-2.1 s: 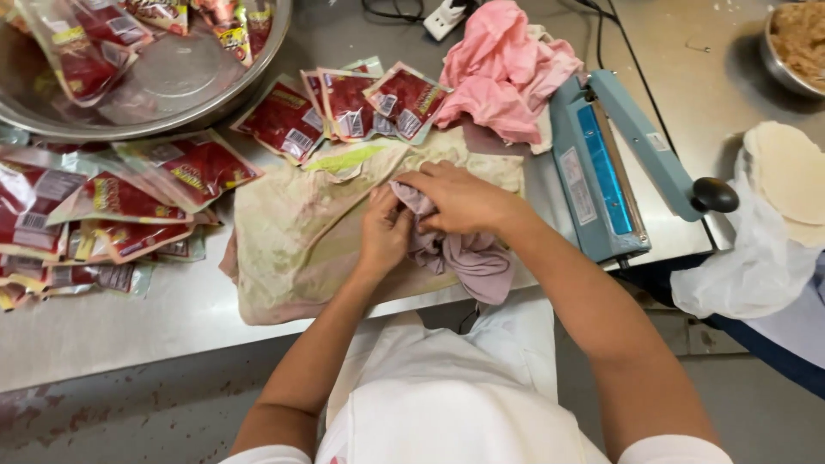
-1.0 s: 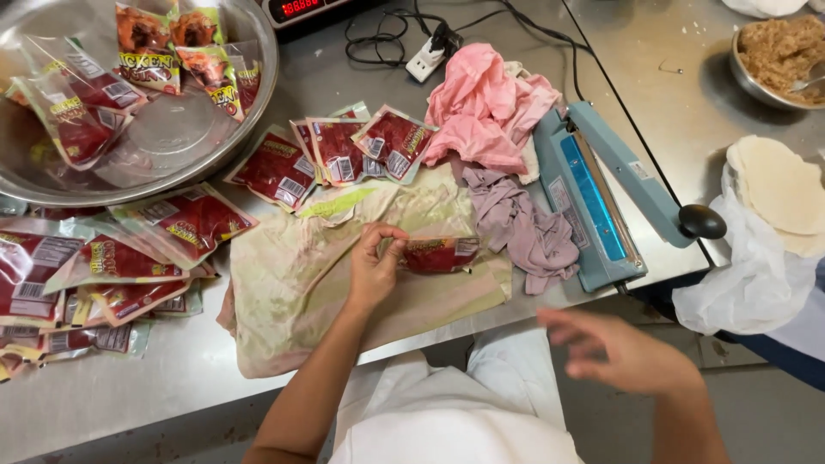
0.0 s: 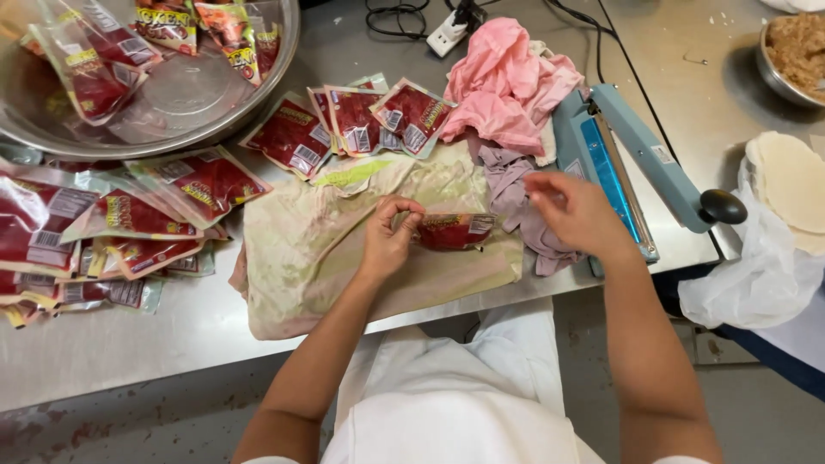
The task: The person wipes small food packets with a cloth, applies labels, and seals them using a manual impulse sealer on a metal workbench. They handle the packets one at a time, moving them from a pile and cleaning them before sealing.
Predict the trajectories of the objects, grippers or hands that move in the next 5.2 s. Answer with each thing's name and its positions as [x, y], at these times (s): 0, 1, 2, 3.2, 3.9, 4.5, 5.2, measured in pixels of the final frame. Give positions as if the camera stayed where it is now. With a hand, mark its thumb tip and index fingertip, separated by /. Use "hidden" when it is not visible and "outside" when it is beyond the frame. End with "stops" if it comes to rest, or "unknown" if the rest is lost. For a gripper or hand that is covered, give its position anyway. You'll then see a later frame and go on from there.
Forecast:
red food packet: [454, 231] [454, 215] stops
right hand: [534, 195]/[525, 177] [478, 23]/[480, 9] [495, 7]/[476, 1] [480, 21]/[484, 6] [490, 14]/[478, 8] [485, 15]/outside [481, 15]/[478, 2]

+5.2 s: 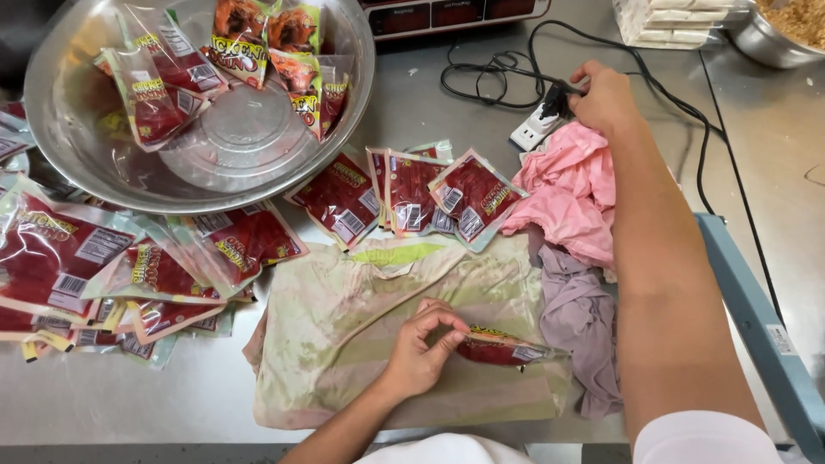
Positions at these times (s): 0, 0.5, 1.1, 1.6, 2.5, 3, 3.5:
black power plug with cord: [561, 97] [559, 102] [559, 105] [561, 99] [574, 116] [574, 110] [556, 90]
right hand: [572, 100]/[572, 85] [563, 109]/[561, 96] [582, 100]/[565, 79] [566, 108]/[571, 98] [585, 105]/[609, 120] [561, 119]/[603, 97] [565, 93]/[566, 83]

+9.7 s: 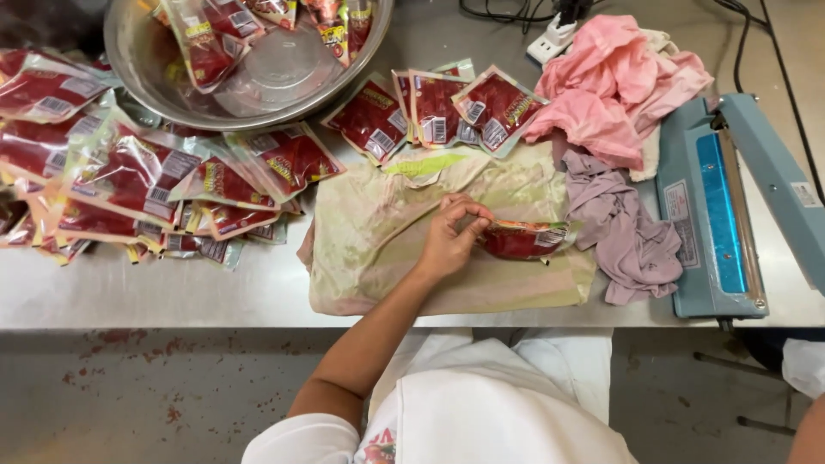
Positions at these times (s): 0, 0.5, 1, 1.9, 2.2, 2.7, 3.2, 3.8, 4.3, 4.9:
red food packet: [523, 240] [522, 242] [521, 245] [526, 248] [523, 252] [527, 252] [526, 253] [517, 245] [643, 315] [687, 207]
left hand: [488, 221]/[489, 220] [488, 221]/[490, 220] [489, 224]/[491, 222] [485, 229]/[487, 227] [484, 233]/[487, 232] [484, 235]/[486, 234] [487, 234]/[489, 234] [485, 228]/[482, 214] [611, 315]/[628, 290] [669, 220]/[654, 195]

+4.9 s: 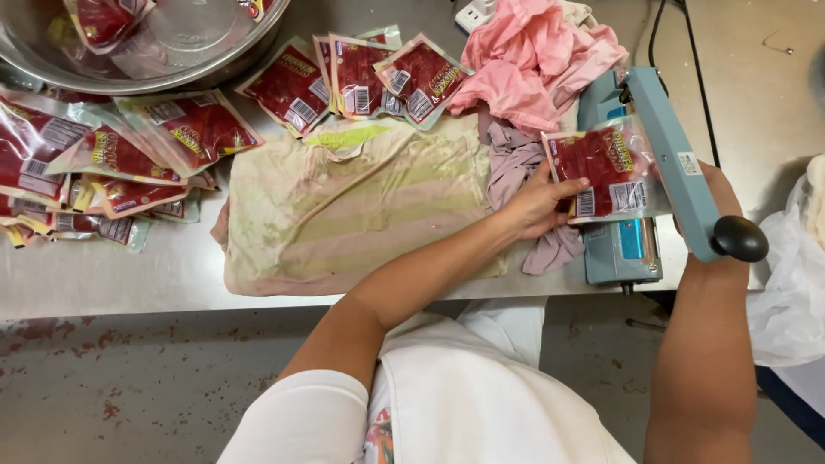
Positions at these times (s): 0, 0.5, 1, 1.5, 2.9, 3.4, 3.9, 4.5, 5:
red food packet: [603, 171] [596, 171] [590, 168] [590, 168] [598, 165] [602, 167] [502, 160] [422, 200] [410, 210]
mauve wiping cloth: [522, 174] [522, 174] [522, 174] [522, 174] [522, 174] [522, 174] [522, 174] [466, 181] [477, 196]
blue impulse sealer with lever: [657, 174] [653, 169] [645, 163] [643, 165] [641, 169] [645, 168] [626, 174] [597, 184] [597, 184]
left hand: [585, 185]/[576, 161] [577, 180]/[567, 155] [573, 173]/[568, 155] [570, 159]/[568, 157] [572, 160]/[573, 145] [592, 173]/[588, 147] [483, 181]/[474, 119] [368, 212]/[369, 216] [368, 216]/[369, 219]
right hand: [678, 173]/[669, 173] [704, 215]/[717, 184] [684, 242]/[683, 219] [679, 240]/[677, 228] [688, 242]/[671, 240] [691, 242]/[676, 238] unknown

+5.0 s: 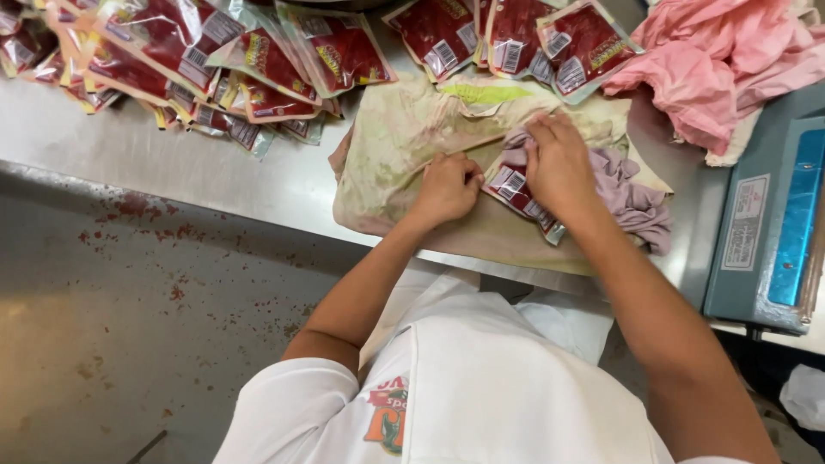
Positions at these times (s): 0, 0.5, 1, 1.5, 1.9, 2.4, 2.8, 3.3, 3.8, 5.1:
red food packet: [522, 188] [534, 178] [526, 174] [538, 151] [535, 160] [532, 178] [536, 178] [535, 170] [535, 175] [534, 168]
mauve wiping cloth: [616, 191] [627, 183] [596, 207] [582, 198] [593, 207] [634, 198] [649, 225] [663, 241] [636, 249] [661, 244]
left hand: [477, 183]/[475, 187] [478, 182]/[472, 187] [468, 177]/[462, 180] [474, 183]/[467, 185] [477, 182]/[471, 186] [477, 177]/[470, 183] [520, 204]/[519, 190] [532, 220]/[532, 221] [542, 217]/[533, 221] [542, 215]/[533, 222]
right hand: [519, 160]/[517, 139] [562, 147]/[553, 130] [547, 239]/[542, 218] [489, 193]/[488, 174] [517, 189]/[508, 170] [571, 200]/[572, 179] [587, 238]/[592, 218] [600, 242]/[598, 226] [552, 251]/[549, 226] [594, 212]/[584, 195]

